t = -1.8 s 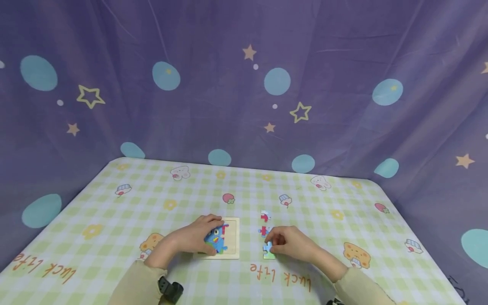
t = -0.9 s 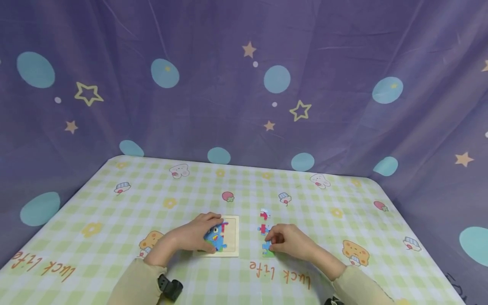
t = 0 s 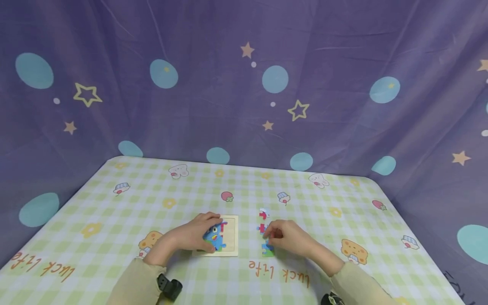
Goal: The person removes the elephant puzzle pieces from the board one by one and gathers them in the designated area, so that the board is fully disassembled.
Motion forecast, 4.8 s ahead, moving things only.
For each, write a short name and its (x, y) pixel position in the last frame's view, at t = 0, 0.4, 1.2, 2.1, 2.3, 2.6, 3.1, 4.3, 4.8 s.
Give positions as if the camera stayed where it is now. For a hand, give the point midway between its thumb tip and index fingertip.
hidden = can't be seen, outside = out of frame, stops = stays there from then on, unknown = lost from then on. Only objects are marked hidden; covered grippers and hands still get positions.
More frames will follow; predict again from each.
right hand: (260, 240) (249, 232) (226, 225) (214, 223) (213, 223) (212, 224) (213, 223) (216, 219) (224, 215)

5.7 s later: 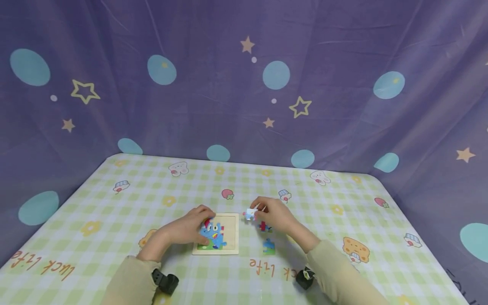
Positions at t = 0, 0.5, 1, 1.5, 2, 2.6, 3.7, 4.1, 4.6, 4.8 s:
light blue and pink puzzle piece: (250, 214) (264, 211) (275, 211) (280, 211) stops
right hand: (247, 211) (261, 208) (272, 207) (278, 207) (280, 207) (280, 207) (279, 208) (280, 207) (270, 203) (262, 203)

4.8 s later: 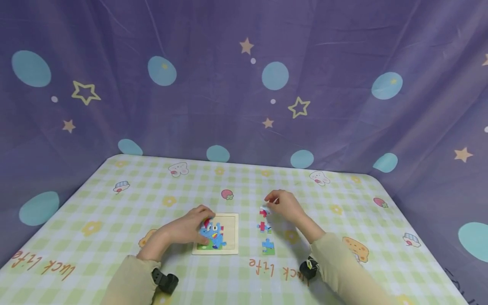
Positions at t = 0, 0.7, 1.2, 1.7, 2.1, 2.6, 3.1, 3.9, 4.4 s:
right hand: (261, 203) (228, 214) (213, 226) (211, 230) (211, 230) (211, 230) (211, 229) (211, 228) (215, 222)

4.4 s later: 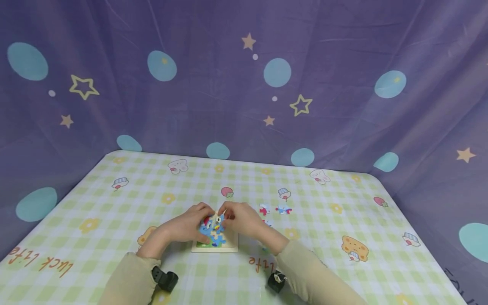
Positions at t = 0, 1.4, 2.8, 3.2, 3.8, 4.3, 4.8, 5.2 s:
blue elephant eye puzzle piece: (219, 223) (262, 219) (286, 220) (288, 223) stops
right hand: (215, 220) (255, 212) (283, 214) (284, 217) stops

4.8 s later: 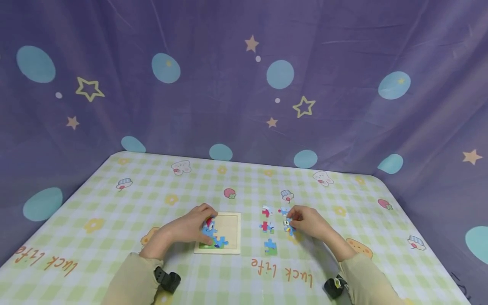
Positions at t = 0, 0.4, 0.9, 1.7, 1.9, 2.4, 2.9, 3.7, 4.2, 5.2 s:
right hand: (283, 221) (283, 221) (284, 219) (261, 212) (253, 212) (238, 217) (228, 224) (216, 238) (214, 243) (215, 243)

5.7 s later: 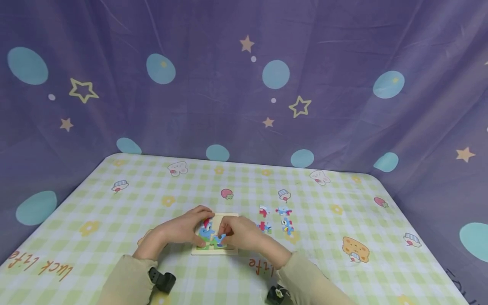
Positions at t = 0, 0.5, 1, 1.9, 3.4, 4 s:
blue and green elephant legs puzzle piece: (219, 241) (230, 238) (247, 238) (278, 242) (292, 246) (292, 246)
right hand: (215, 240) (227, 235) (244, 235) (275, 239) (288, 244) (288, 245)

